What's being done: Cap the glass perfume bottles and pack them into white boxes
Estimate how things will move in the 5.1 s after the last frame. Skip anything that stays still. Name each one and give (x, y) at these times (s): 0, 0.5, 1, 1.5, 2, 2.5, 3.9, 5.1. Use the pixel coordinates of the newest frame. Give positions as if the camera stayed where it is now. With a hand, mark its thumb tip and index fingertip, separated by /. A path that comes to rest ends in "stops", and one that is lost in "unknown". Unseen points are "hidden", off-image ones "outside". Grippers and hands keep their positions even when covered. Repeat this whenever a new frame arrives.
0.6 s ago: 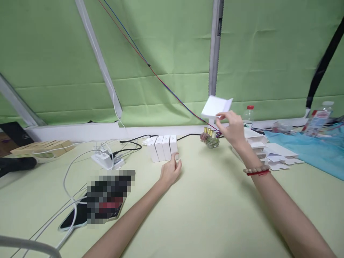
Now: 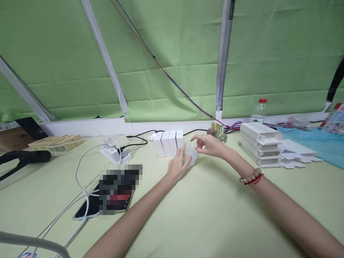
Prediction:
white folding cardboard box piece: (192, 155) (193, 157) (195, 155) (188, 151) (191, 152) (191, 154) (191, 154) (200, 157)
left hand: (190, 156)/(185, 145) (186, 161)/(189, 153) (184, 156)/(187, 151) (182, 153)/(178, 145) (184, 157)/(185, 149) (182, 162)/(188, 159) (182, 154)/(186, 159) (191, 160)/(190, 154)
right hand: (198, 148)/(191, 143) (200, 164)/(194, 157) (198, 146)/(198, 142) (197, 145)/(197, 140) (200, 148)/(197, 143) (197, 148)/(192, 145) (191, 163)/(190, 147) (196, 154)/(195, 152)

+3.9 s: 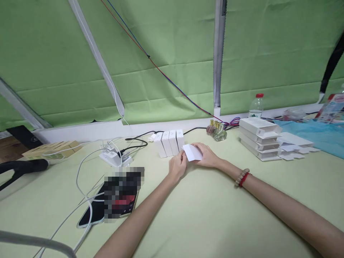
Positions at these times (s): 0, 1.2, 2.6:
white folding cardboard box piece: (192, 153) (202, 155) (197, 153)
left hand: (184, 153)/(188, 158) (193, 159)/(192, 153) (195, 161)/(192, 156)
right hand: (193, 161)/(191, 146) (198, 152)/(197, 150) (196, 161)/(199, 154)

